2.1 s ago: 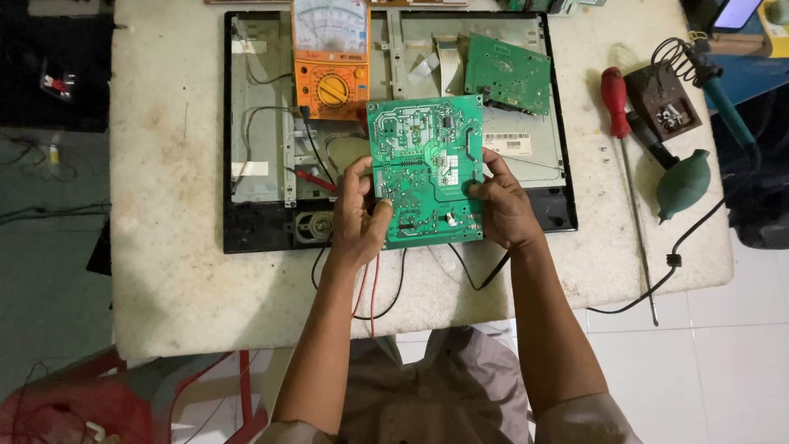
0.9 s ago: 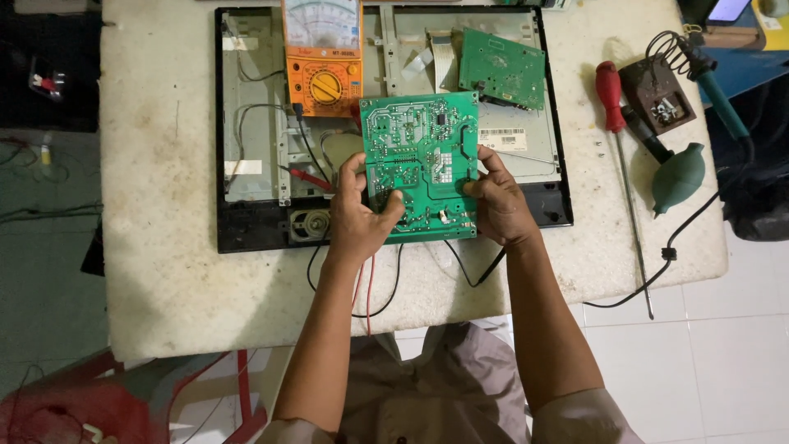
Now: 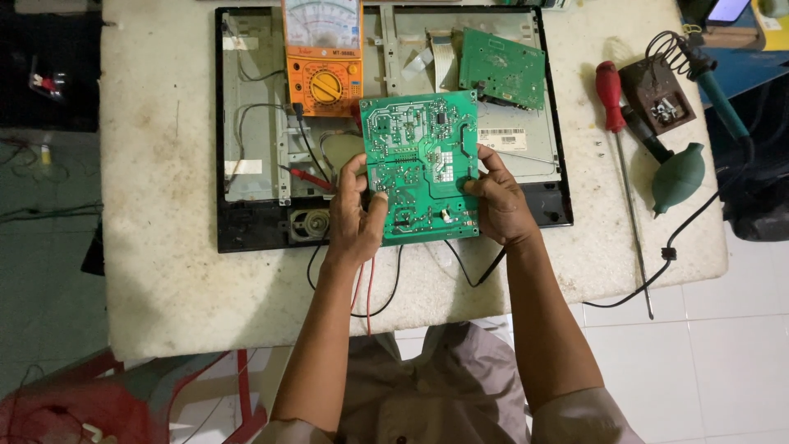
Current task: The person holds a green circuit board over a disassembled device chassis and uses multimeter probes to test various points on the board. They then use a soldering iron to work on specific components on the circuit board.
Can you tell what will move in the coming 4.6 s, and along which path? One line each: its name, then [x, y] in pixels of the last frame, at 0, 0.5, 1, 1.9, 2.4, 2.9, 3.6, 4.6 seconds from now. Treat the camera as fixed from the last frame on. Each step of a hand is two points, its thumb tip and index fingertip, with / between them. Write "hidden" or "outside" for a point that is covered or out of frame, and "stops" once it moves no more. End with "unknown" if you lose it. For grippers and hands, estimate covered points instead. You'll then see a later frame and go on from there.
large green circuit board: [420, 166] [420, 167] [421, 168] [421, 171] [442, 171] [422, 161] [419, 174] [422, 172]
left hand: [379, 200]/[370, 161] [379, 202]/[370, 160] [380, 203]/[370, 161] [371, 192]/[367, 151] [398, 218]/[380, 186] [360, 192]/[342, 162] [376, 206]/[349, 181] [375, 207]/[348, 178]
right hand: [472, 192]/[469, 154] [469, 193]/[466, 151] [469, 191]/[468, 152] [468, 172]/[471, 159] [451, 227]/[457, 209] [470, 194]/[478, 185] stops

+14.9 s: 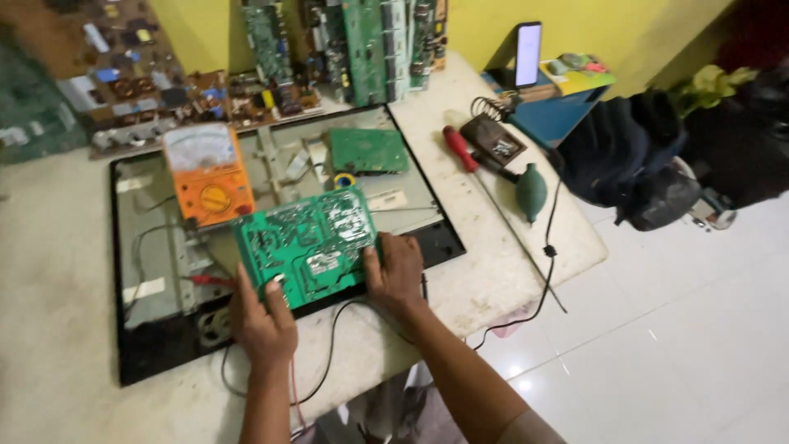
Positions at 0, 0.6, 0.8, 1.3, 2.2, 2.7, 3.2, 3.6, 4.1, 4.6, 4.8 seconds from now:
large green circuit board: [308, 247] [309, 245] [310, 248] [304, 249] [306, 248] [307, 247] [305, 249] [304, 248] [306, 250] [317, 270] [317, 270]
left hand: [272, 287]/[239, 266] [271, 287]/[239, 267] [272, 285]/[245, 267] [273, 284]/[239, 264] [271, 283]/[235, 262] [272, 284]/[237, 263] [270, 286]/[235, 264] [268, 285]/[234, 263] [271, 282]/[239, 262] [284, 303]/[251, 282] [292, 308]/[256, 282]
right hand: [371, 248]/[376, 255] [372, 248]/[375, 256] [369, 251]/[379, 250] [372, 251]/[381, 250] [374, 251]/[381, 245] [375, 251]/[380, 245] [378, 250]/[379, 243] [375, 250]/[380, 245] [373, 250]/[380, 243] [374, 266]/[383, 259] [374, 267]/[381, 252]

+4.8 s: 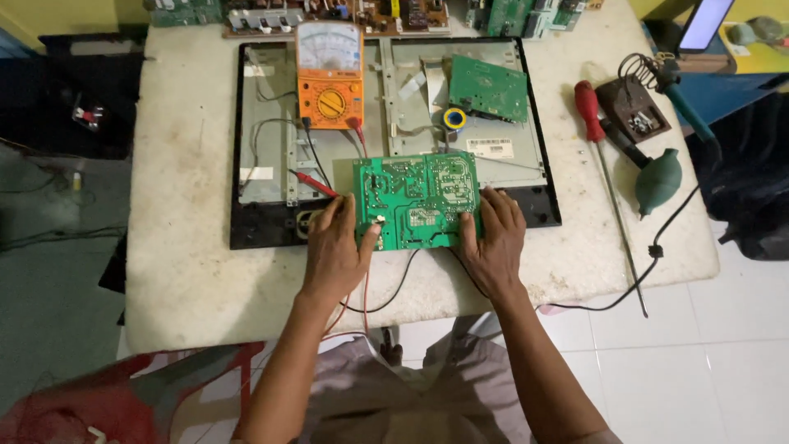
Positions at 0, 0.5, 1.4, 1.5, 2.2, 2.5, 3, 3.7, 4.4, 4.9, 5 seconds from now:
large green circuit board: [417, 201] [415, 202] [410, 206] [408, 208] [399, 205] [397, 204] [404, 200] stops
red multimeter probe: [317, 185] [343, 200] [316, 246] [319, 244] [319, 239] [317, 243] [329, 239] [303, 258] [378, 252] stops
black multimeter probe: hidden hidden hidden hidden hidden hidden hidden [524, 261] [459, 254] [434, 258] [433, 257]
left hand: [380, 229]/[352, 196] [336, 204]/[342, 194] [329, 253]/[339, 254] [334, 253]/[343, 248] [326, 243]/[330, 242] [327, 248]/[331, 246] [341, 246]/[344, 242] [313, 258]/[313, 254] [398, 235]/[381, 246] stops
right hand: [465, 213]/[475, 200] [468, 214]/[479, 191] [461, 221]/[473, 195] [458, 222]/[472, 196] [436, 232]/[461, 204] [434, 234]/[459, 203] [445, 231]/[470, 201] [521, 275]/[523, 243] [445, 238]/[443, 229] [422, 246]/[420, 238] [420, 246]/[418, 239]

